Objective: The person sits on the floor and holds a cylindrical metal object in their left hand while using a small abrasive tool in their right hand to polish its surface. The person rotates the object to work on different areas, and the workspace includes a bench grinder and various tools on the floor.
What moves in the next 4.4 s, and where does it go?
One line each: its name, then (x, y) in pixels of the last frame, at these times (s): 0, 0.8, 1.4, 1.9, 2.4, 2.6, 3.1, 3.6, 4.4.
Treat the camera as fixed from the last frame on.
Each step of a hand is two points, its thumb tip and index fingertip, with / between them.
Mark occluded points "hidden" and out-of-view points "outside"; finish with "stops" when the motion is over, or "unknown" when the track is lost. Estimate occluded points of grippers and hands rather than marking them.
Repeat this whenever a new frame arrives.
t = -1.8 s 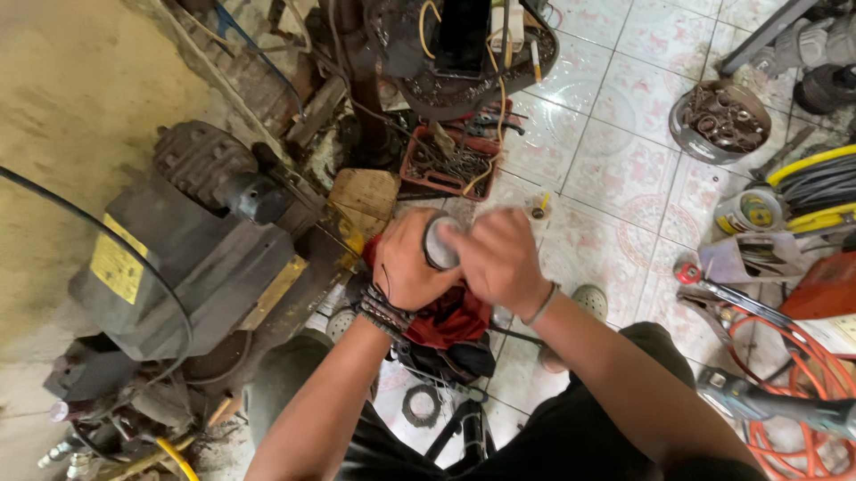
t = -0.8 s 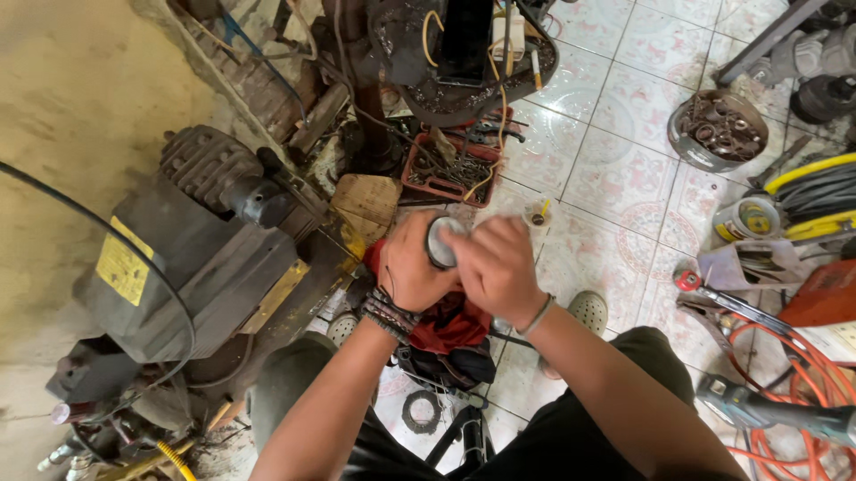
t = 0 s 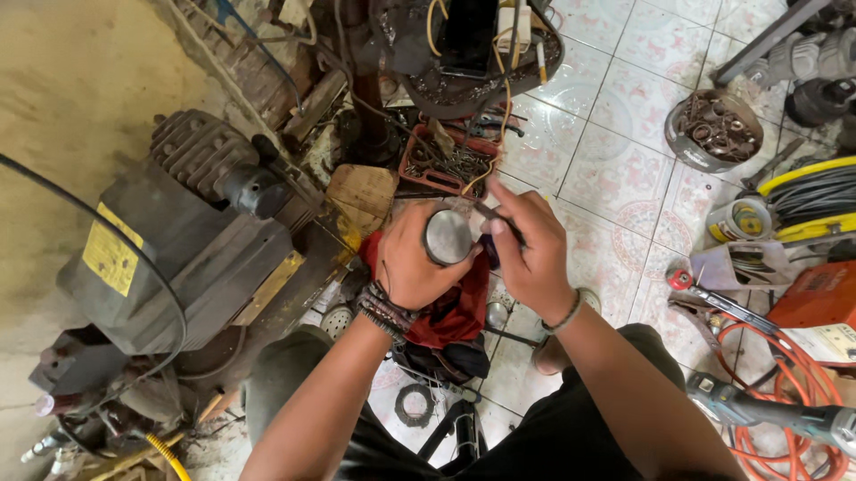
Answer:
small dark abrasive stick: (495, 218) (484, 213) (478, 235) (462, 245) (461, 243) (460, 243) (459, 242) (458, 245) (471, 241)
right hand: (501, 217)/(490, 177) (493, 216)/(488, 188) (485, 223)/(490, 218) (462, 246)/(456, 228) (469, 241)/(456, 230) (469, 231)/(453, 224) (457, 251)/(438, 241) (459, 253)/(442, 248) (468, 248)/(450, 240)

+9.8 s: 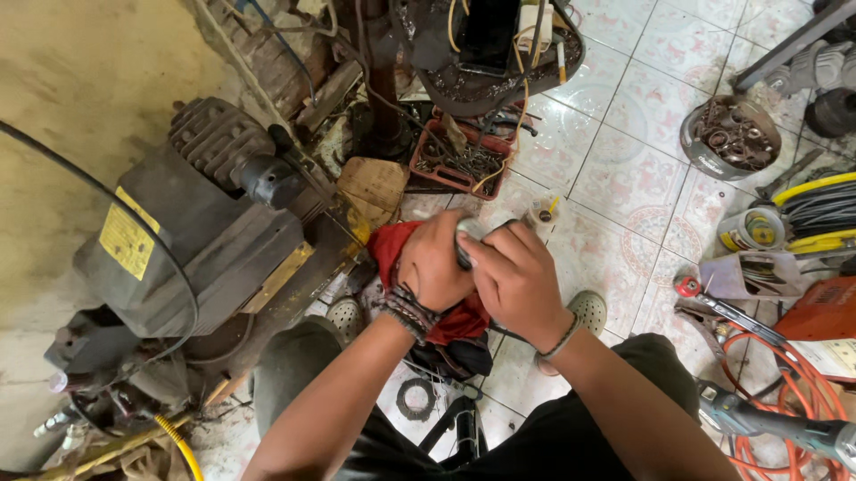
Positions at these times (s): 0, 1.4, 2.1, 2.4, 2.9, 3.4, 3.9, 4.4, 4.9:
shiny metal cylinder: (469, 242) (465, 234) (469, 233) (470, 236) (459, 232) (464, 216) (468, 218) (470, 215) (458, 215)
left hand: (481, 248)/(469, 214) (482, 246)/(460, 211) (487, 246)/(462, 206) (488, 247)/(472, 208) (478, 238)/(459, 207) (475, 225)/(459, 194) (479, 225)/(463, 193) (480, 225)/(468, 197) (474, 225)/(457, 190)
right hand: (478, 249)/(460, 239) (482, 234)/(469, 220) (492, 232)/(471, 215) (488, 230)/(479, 211) (479, 247)/(467, 234) (472, 219)/(459, 207) (485, 224)/(472, 213) (471, 218)/(458, 211) (476, 232)/(464, 217)

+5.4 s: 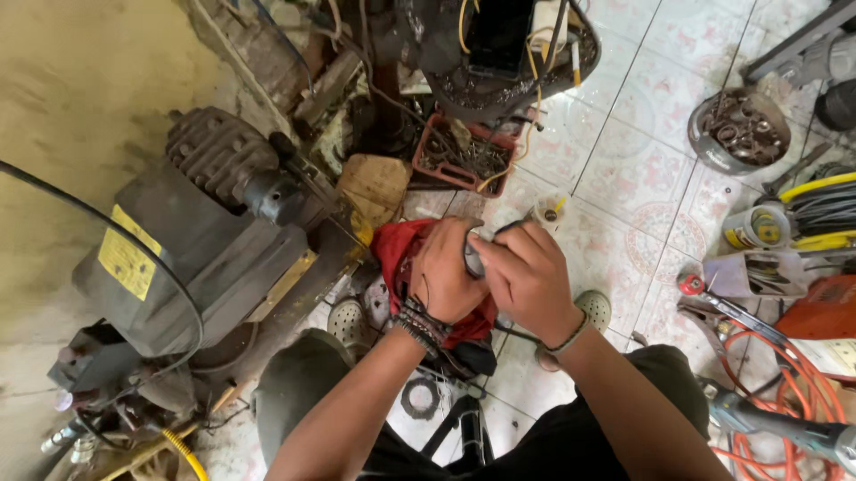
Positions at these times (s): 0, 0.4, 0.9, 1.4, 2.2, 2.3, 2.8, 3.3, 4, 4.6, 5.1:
shiny metal cylinder: (476, 253) (468, 253) (472, 246) (463, 238) (467, 243) (463, 239) (461, 238) (457, 236) (458, 238) (460, 243) (467, 246)
small dark abrasive stick: hidden hidden (482, 259) (524, 241) hidden hidden hidden hidden hidden hidden hidden
left hand: (491, 257)/(477, 225) (494, 261)/(470, 230) (488, 253)/(472, 220) (491, 252)/(458, 199) (486, 251)/(467, 213) (487, 253)/(464, 211) (485, 247)/(460, 210) (470, 243)/(453, 206) (477, 244)/(454, 211) (477, 245)/(460, 212) (490, 251)/(470, 216)
right hand: (485, 249)/(473, 240) (490, 260)/(480, 249) (484, 268)/(466, 258) (518, 232)/(504, 214) (490, 245)/(476, 228) (492, 253)/(479, 234) (488, 244)/(478, 223) (484, 255)/(474, 230) (484, 251)/(472, 227) (487, 246)/(471, 228) (492, 246)/(470, 233)

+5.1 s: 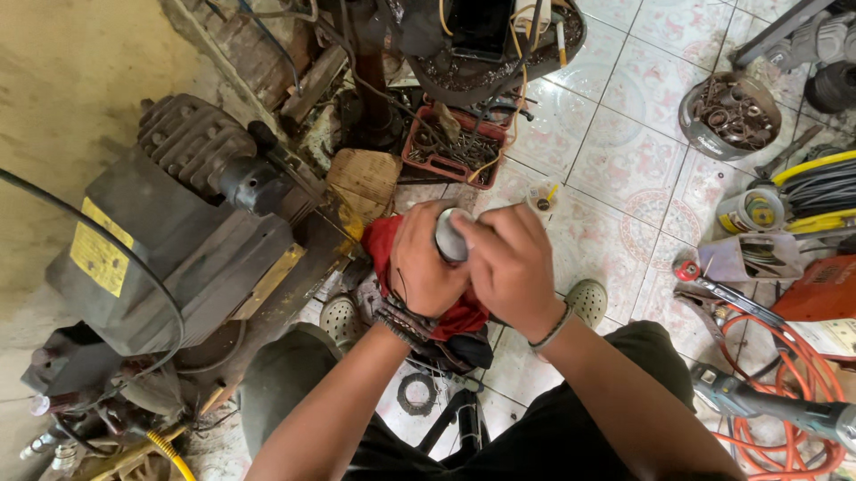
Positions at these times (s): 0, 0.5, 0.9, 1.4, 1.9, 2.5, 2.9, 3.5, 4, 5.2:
small dark abrasive stick: hidden (475, 244) (478, 228) (477, 229) (478, 232) (482, 221) (468, 262) (464, 264) (467, 253) (462, 259)
left hand: (477, 239)/(455, 204) (462, 236)/(443, 199) (470, 243)/(450, 205) (470, 242)/(447, 207) (468, 257)/(451, 211) (471, 260)/(455, 214) (468, 260)/(454, 213) (464, 246)/(450, 205) stops
right hand: (477, 231)/(454, 219) (470, 249)/(453, 243) (470, 226)/(447, 218) (467, 228)/(448, 219) (455, 236)/(450, 232) (465, 224)/(451, 218) (447, 255)/(439, 251) (445, 265)/(435, 264) (460, 260)/(436, 251) (452, 262)/(435, 261)

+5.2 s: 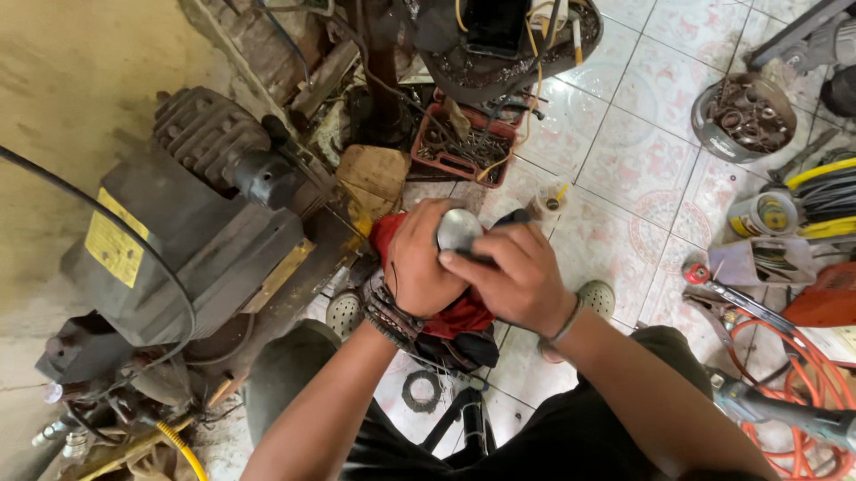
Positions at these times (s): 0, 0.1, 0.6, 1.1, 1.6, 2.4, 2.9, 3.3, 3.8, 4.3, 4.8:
small dark abrasive stick: (475, 257) (495, 222) (483, 241) (520, 233) (507, 217) (484, 240) (527, 236) (484, 251) hidden hidden hidden
left hand: (475, 245)/(463, 206) (479, 250)/(464, 206) (479, 250)/(462, 206) (496, 247)/(453, 180) (484, 249)/(465, 211) (476, 243)/(457, 209) (479, 236)/(452, 184) (479, 242)/(464, 209) (475, 238)/(459, 205) (480, 235)/(459, 209) (472, 236)/(454, 204)
right hand: (464, 259)/(447, 258) (485, 226)/(465, 219) (471, 244)/(454, 239) (515, 211)/(492, 195) (501, 216)/(476, 201) (476, 247)/(453, 235) (516, 212)/(496, 192) (478, 252)/(450, 241) (494, 227)/(466, 210) (495, 217)/(469, 204) (468, 246)/(449, 236)

